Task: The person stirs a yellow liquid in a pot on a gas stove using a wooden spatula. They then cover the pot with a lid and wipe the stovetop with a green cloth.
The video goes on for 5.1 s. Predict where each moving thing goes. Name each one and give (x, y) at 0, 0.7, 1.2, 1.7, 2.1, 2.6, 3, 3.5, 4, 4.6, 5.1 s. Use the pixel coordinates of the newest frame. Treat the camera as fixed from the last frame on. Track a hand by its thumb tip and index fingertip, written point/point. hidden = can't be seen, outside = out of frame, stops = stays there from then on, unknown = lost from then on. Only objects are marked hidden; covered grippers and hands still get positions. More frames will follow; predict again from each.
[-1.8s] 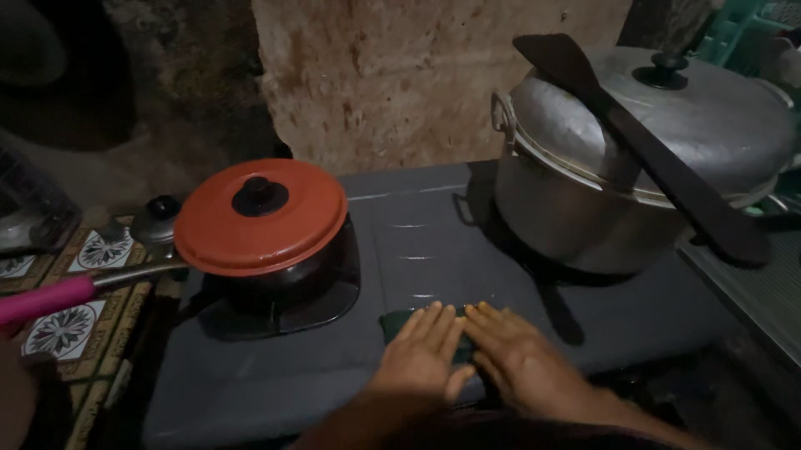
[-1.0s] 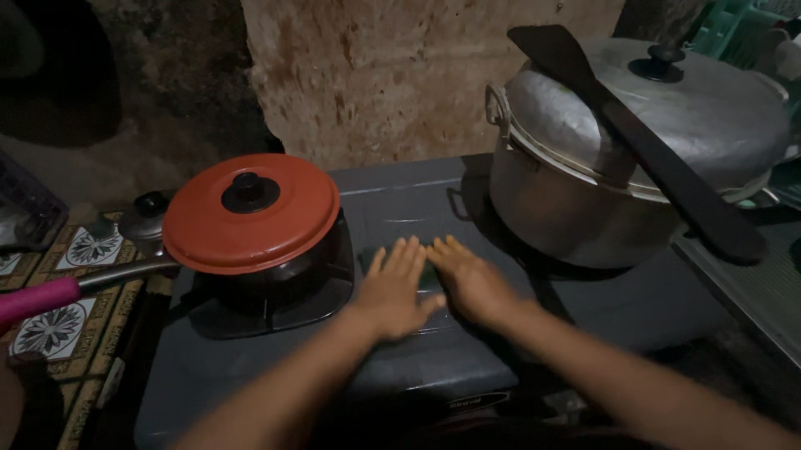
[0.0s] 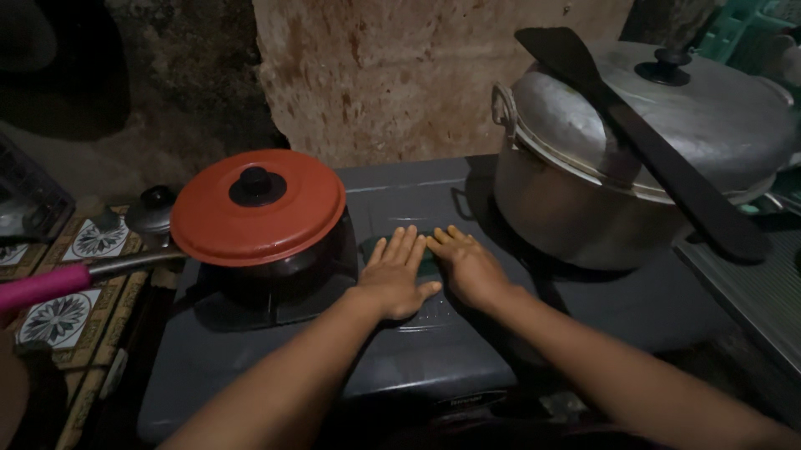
dark green cloth: (417, 257) (432, 315) (410, 242) (397, 200) (398, 180) (426, 172) (433, 186) (428, 198) (439, 239) (459, 314) (380, 354)
left hand: (439, 286)/(420, 235) (437, 388)/(422, 322) (412, 278)/(400, 235) (403, 236)/(387, 191) (405, 225)/(393, 174) (423, 212)/(422, 168) (431, 229)/(428, 186) (427, 216)/(413, 180) (443, 271)/(426, 227) (454, 363)/(442, 307) (377, 397)/(365, 345)
right hand: (448, 264)/(430, 235) (476, 346)/(442, 308) (421, 268)/(418, 232) (410, 228)/(404, 188) (408, 217)/(408, 169) (433, 194)/(441, 167) (445, 207)/(451, 201) (450, 214)/(439, 185) (479, 258)/(456, 224) (515, 344)/(481, 302) (436, 369)/(402, 335)

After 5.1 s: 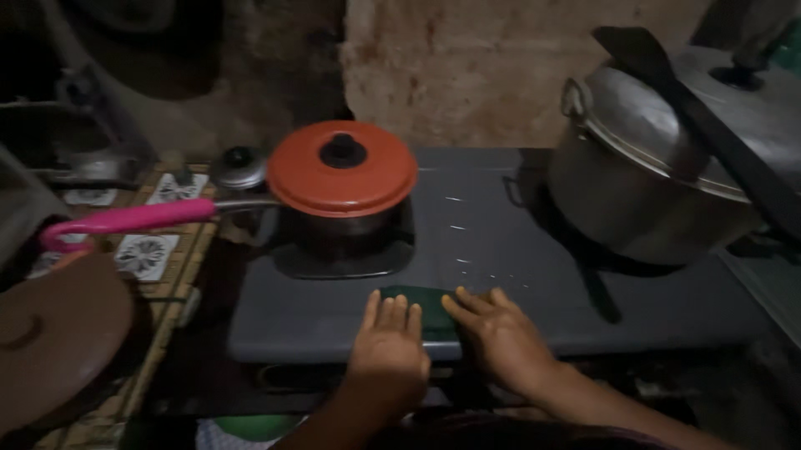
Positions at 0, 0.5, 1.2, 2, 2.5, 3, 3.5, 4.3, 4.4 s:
dark green cloth: (425, 311) (294, 314) (314, 319) (570, 306) (513, 291) (491, 243) (511, 278) (694, 287) (697, 286)
left hand: (421, 348)/(412, 302) (286, 339)/(276, 303) (321, 352)/(306, 313) (579, 356)/(570, 303) (518, 334)/(506, 289) (497, 272)/(484, 237) (520, 323)/(505, 279) (719, 345)/(701, 293) (722, 344)/(705, 292)
right hand: (475, 333)/(446, 298) (334, 328)/(309, 293) (365, 335)/(337, 302) (621, 326)/(597, 292) (555, 306)/(533, 276) (524, 255)/(508, 228) (553, 291)/(533, 266) (732, 294)/(715, 275) (736, 295)/(718, 273)

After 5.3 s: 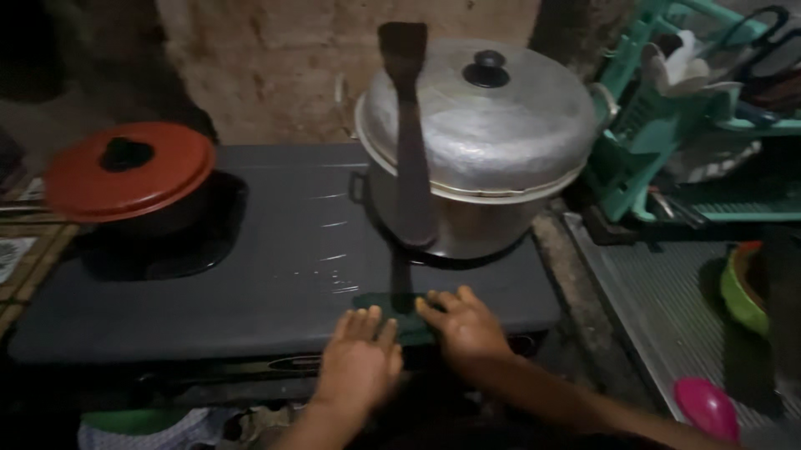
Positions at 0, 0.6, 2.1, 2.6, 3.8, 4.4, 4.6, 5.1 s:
dark green cloth: (400, 316) (402, 302) (253, 321) (94, 338) (280, 303) (302, 240) (304, 219) (307, 229)
left hand: (397, 347)/(391, 318) (404, 330)/(390, 313) (248, 336)/(241, 338) (85, 352)/(80, 350) (271, 355)/(273, 305) (307, 276)/(296, 239) (306, 254)/(294, 221) (304, 266)/(294, 230)
right hand: (442, 329)/(419, 304) (450, 315)/(422, 290) (284, 337)/(266, 308) (136, 345)/(110, 320) (324, 317)/(302, 289) (342, 244)/(321, 227) (340, 226)/(319, 207) (336, 234)/(323, 220)

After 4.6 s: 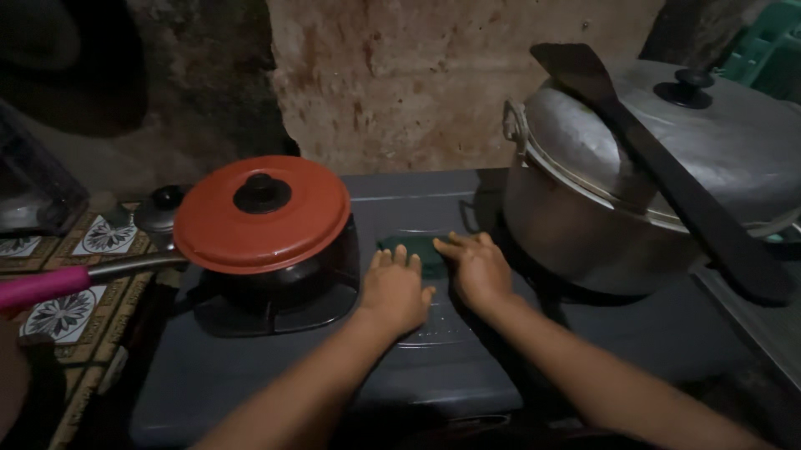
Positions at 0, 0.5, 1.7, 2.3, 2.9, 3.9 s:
dark green cloth: (423, 254) (429, 265) (417, 244) (417, 199) (433, 254) (439, 283)
left hand: (431, 292)/(411, 256) (432, 306)/(415, 266) (437, 336)/(418, 290) (439, 338)/(420, 293) (438, 331)/(410, 275) (434, 332)/(413, 281)
right hand: (461, 262)/(437, 241) (461, 270)/(445, 256) (431, 272)/(412, 234) (432, 208)/(419, 193) (460, 270)/(435, 248) (467, 292)/(441, 270)

